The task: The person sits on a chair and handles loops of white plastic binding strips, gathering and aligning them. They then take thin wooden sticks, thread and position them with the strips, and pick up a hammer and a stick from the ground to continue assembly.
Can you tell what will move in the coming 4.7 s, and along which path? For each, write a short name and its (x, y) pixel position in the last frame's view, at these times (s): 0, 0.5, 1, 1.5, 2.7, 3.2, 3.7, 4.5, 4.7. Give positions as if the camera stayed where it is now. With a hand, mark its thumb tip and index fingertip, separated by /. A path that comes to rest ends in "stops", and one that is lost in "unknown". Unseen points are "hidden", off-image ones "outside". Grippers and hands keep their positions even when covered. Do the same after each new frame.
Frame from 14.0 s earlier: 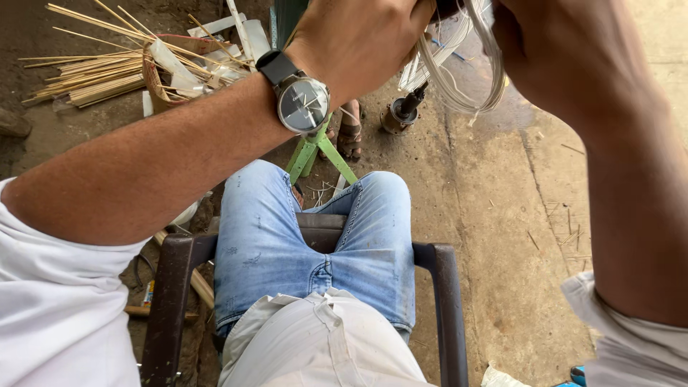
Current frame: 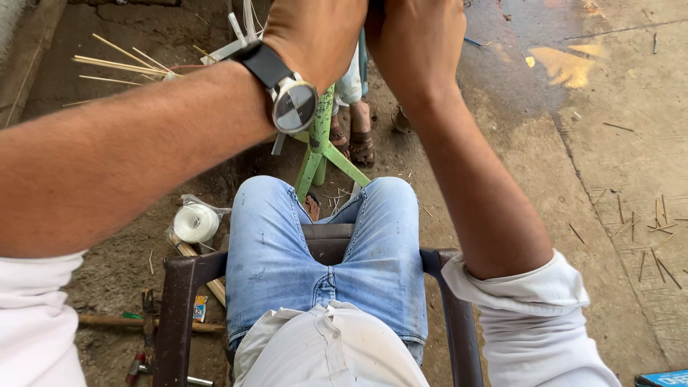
looped bundle of white strips: (251, 19) (292, 37) (336, 55) (382, 74) (386, 80) stops
right hand: outside (434, 126)/(454, 96) (468, 175)/(473, 164) (417, 62)/(423, 51) (363, 18)/outside (366, 16)/outside (375, 5)/outside (368, 21)/(381, 1) (365, 78)/(377, 26)

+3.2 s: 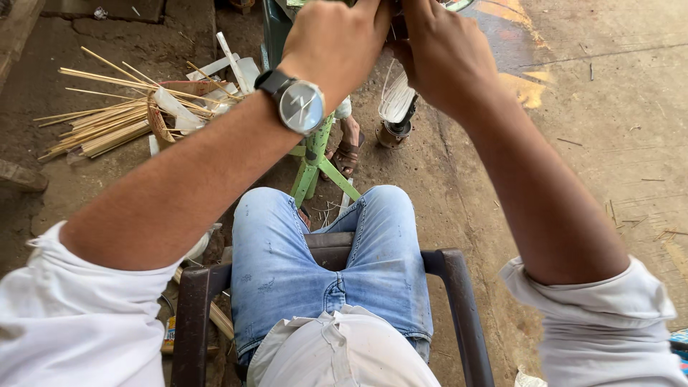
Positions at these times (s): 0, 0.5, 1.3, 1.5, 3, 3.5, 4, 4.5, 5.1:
banded bundle of wooden sticks: (215, 314) (215, 314) (215, 314) (215, 314) (200, 303) (147, 283) (193, 232) (201, 224) (189, 233)
right hand: (395, 41)/(407, 2) (405, 32)/outside (396, 45)/(408, 29) (397, 93)/(413, 49) (466, 237)/(471, 252) (451, 245)/(456, 238) (246, 196)/(242, 179) (252, 188)/(254, 168) (311, 163)/(316, 157)

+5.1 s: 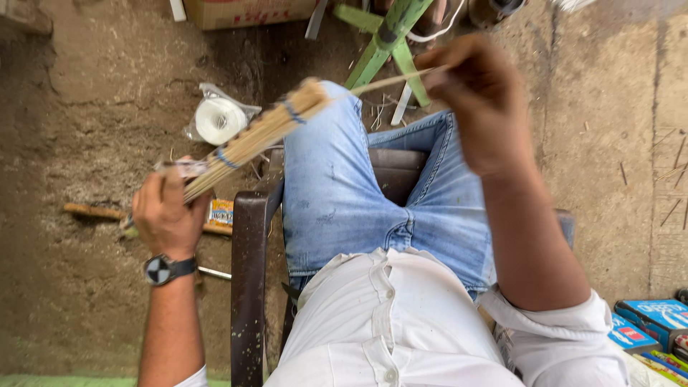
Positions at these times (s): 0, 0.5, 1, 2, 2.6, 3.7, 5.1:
banded bundle of wooden sticks: (237, 151) (216, 169) (213, 160) stops
single thin wooden stick: (360, 89) (467, 94) (530, 138) (561, 142) (569, 175) (520, 169) (542, 177)
left hand: (210, 179)/(183, 168) (206, 190)/(187, 167) (198, 174)/(184, 158) (420, 128)/(421, 118) (427, 137)/(420, 127) (398, 120)/(398, 115) (419, 122)/(416, 116)
right hand: (428, 80)/(440, 72) (484, 96)/(480, 84) (589, 143)/(592, 133) (477, 134)/(471, 131) (468, 150)/(459, 144) (465, 148)/(457, 137) (468, 149)/(460, 138)

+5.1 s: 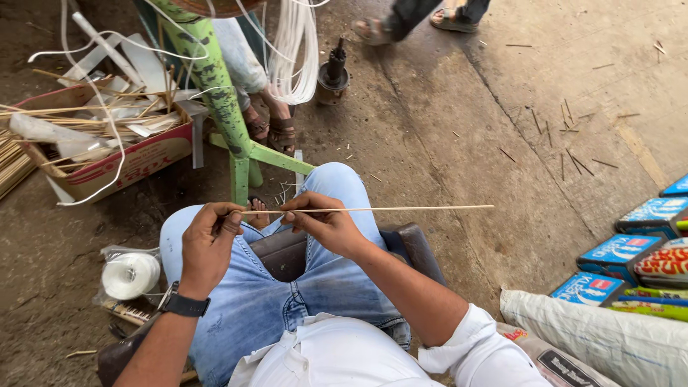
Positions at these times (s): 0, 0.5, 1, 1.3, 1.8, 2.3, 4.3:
single thin wooden stick: (363, 210) (374, 208) (520, 225) (476, 84) (447, 47) (455, 127) (413, 147)
left hand: (240, 214)/(241, 209) (243, 216)/(244, 213) (276, 199)/(262, 176) (282, 47)/(271, 60) (287, 53)/(281, 44) (295, 58)/(276, 53) (270, 45)/(269, 50)
right hand: (292, 216)/(285, 210) (297, 214)/(290, 209) (413, 138)/(427, 146) (357, 2)/(357, 11) outside outside (313, 9)/(304, 16)

